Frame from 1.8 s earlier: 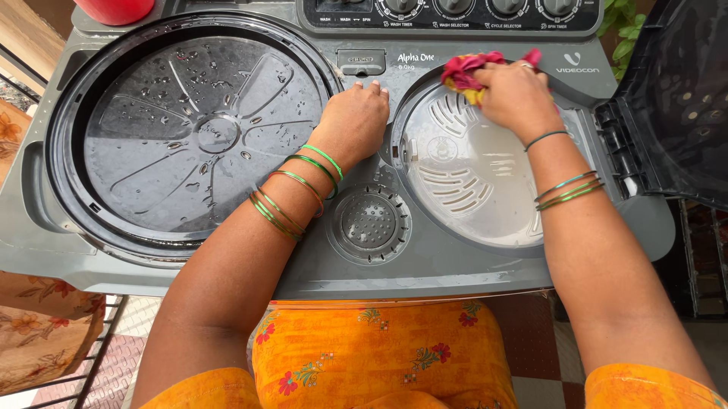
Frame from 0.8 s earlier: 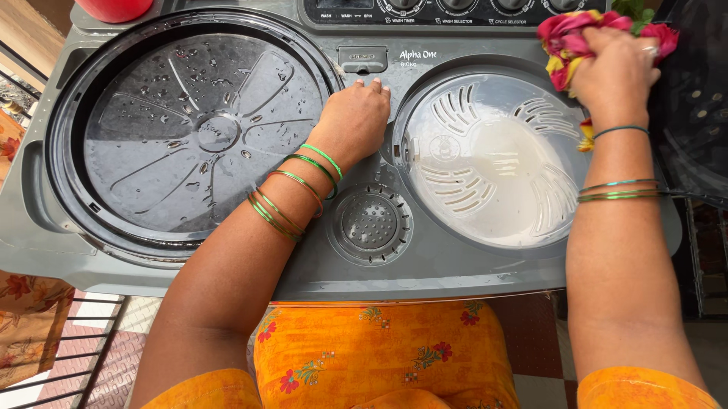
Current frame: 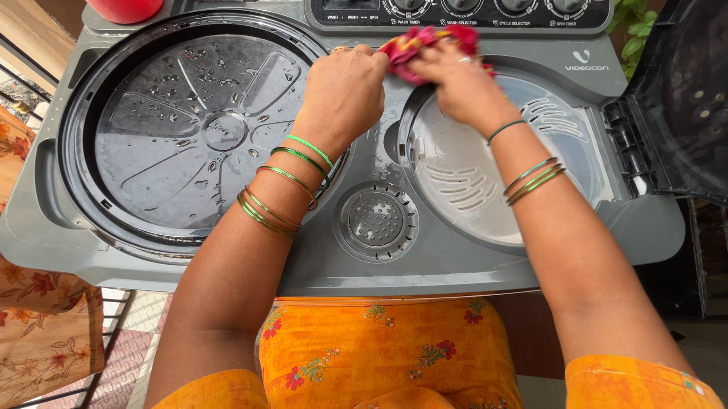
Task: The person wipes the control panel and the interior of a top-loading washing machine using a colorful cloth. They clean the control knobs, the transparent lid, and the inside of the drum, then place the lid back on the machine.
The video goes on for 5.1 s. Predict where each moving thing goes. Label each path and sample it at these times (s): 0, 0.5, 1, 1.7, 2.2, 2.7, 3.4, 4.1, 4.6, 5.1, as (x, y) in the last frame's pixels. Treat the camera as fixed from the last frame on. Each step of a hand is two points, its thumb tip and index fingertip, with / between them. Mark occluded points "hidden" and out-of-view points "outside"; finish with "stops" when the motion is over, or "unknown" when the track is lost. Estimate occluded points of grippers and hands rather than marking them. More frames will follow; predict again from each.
pink and yellow cloth: (423, 50) (474, 41) (362, 192) (568, 46) (419, 39) (353, 35) (533, 55) (388, 43) (551, 72) (446, 43)
left hand: (370, 83)/(373, 75) (356, 68)/(357, 59) (349, 58)/(352, 48) (339, 77)/(341, 67) (360, 114)/(366, 108) (377, 96)/(384, 96) (346, 46)/outside (357, 73)/(361, 59) (360, 105)/(365, 100) (367, 106)/(368, 100)
right hand: (443, 84)/(409, 64) (478, 76)/(452, 51) (413, 208)/(359, 226) (571, 71)/(572, 52) (432, 65)/(406, 47) (371, 57)/(344, 39) (539, 71)/(530, 44) (394, 82)/(364, 68) (569, 58)/(603, 40) (467, 64)/(439, 32)

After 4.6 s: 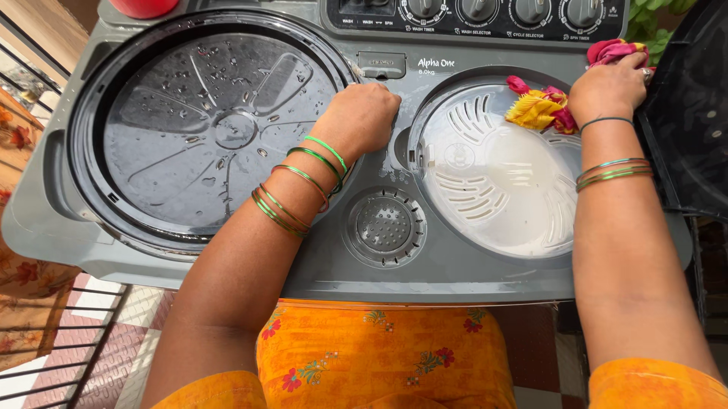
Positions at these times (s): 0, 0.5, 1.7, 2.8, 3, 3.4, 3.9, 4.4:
pink and yellow cloth: (569, 91) (467, 60) (566, 103) (514, 49) (425, 76) (567, 100) (502, 61) (467, 176)
right hand: (588, 79)/(623, 62) (486, 81)/(460, 49) (598, 78)/(602, 72) (517, 68)/(518, 40) (434, 99)/(411, 76) (583, 82)/(593, 77) (504, 89)/(498, 61) (469, 231)/(453, 225)

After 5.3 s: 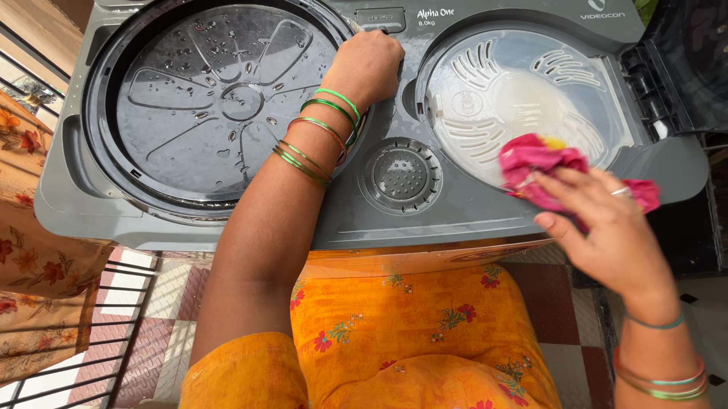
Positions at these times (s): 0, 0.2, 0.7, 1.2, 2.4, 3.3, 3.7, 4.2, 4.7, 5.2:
pink and yellow cloth: (552, 168) (476, 162) (623, 157) (590, 188) outside outside outside outside outside outside
left hand: (382, 69)/(387, 66) (384, 66)/(389, 62) (372, 62)/(382, 57) (378, 67)/(388, 62) (383, 51)/(392, 41) (389, 41)/(395, 2) outside outside outside outside
right hand: (531, 218)/(532, 174) (417, 227)/(431, 172) (626, 186)/(617, 175) (582, 223)/(576, 198) (477, 6)/outside outside outside outside outside outside

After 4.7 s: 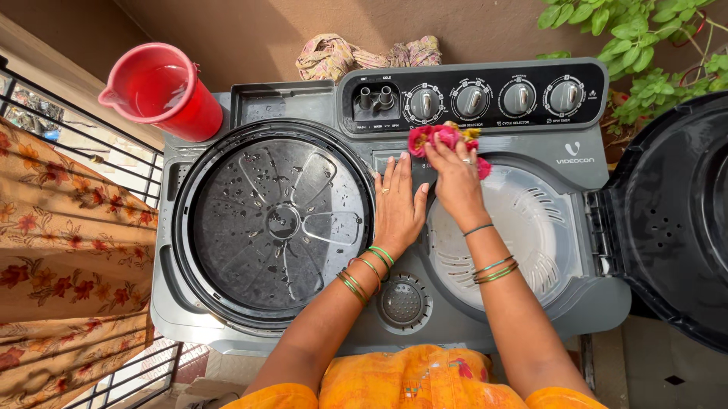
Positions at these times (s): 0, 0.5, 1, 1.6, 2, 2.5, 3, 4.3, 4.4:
pink and yellow cloth: (444, 142) (547, 142) (419, 146) (404, 134) (374, 120) (357, 112) (410, 137) (422, 125) (428, 142)
left hand: (425, 186)/(404, 155) (427, 191)/(407, 157) (422, 191)/(402, 157) (427, 200)/(415, 168) (435, 208)/(423, 170) (431, 204)/(428, 179) (416, 194)/(410, 170) (413, 198)/(410, 169) (414, 200)/(415, 179)
right hand: (443, 170)/(431, 145) (530, 164)/(535, 137) (415, 172)/(403, 149) (410, 155)/(396, 136) (388, 142)/(372, 122) (359, 127)/(349, 112) (429, 156)/(416, 142) (414, 136)/(403, 118) (423, 153)/(411, 136)

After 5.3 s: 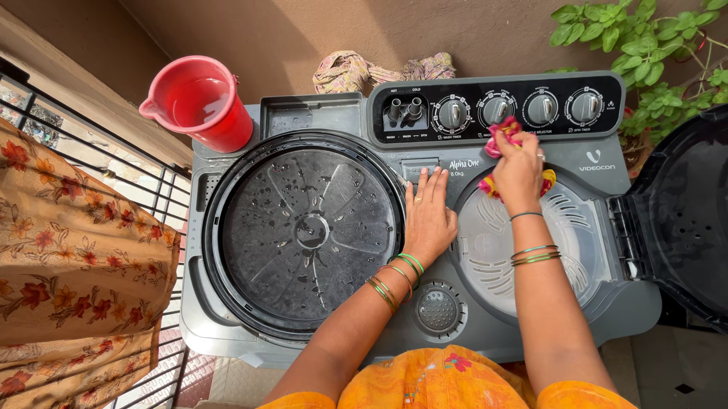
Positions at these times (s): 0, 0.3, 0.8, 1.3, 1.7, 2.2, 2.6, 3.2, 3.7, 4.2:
pink and yellow cloth: (505, 145) (523, 129) (484, 101) (520, 116) (536, 153) (539, 118) (551, 131) (578, 153) (581, 118) (574, 144)
right hand: (505, 155)/(497, 134) (522, 138)/(514, 120) (469, 96)/(457, 92) (522, 119)/(515, 101) (556, 145)/(548, 131) (544, 98)/(526, 91) (568, 106)/(560, 84) (608, 134)/(613, 114) (596, 106)/(574, 91) (597, 127)/(606, 101)

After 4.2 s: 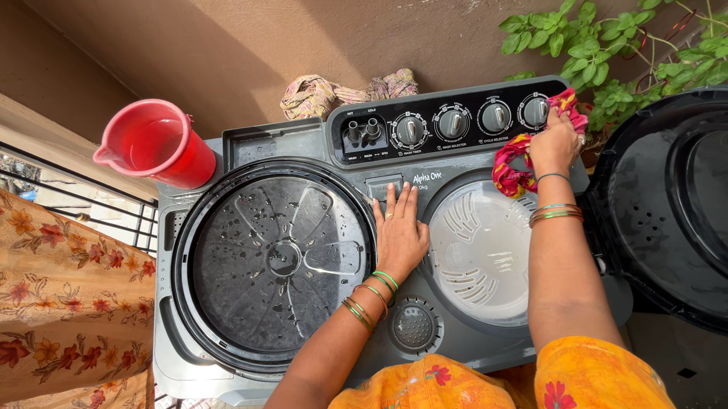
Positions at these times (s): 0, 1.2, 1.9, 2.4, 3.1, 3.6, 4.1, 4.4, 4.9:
pink and yellow cloth: (532, 148) (442, 166) (538, 180) (517, 184) (504, 158) (459, 173) (519, 166) (454, 198) (442, 195)
left hand: (417, 224)/(411, 187) (420, 226)/(415, 192) (420, 228)/(416, 194) (419, 228)/(415, 195) (420, 227)/(413, 193) (418, 211)/(400, 182) (415, 213)/(397, 184) (398, 216)/(380, 189) (413, 277)/(395, 240)
right hand: (550, 129)/(554, 105) (426, 178)/(412, 161) (563, 151)/(575, 151) (538, 159)/(547, 156) (490, 165)/(496, 169) (446, 180)/(430, 166) (518, 153)/(529, 157) (396, 187)/(387, 181) (400, 186)/(386, 180)

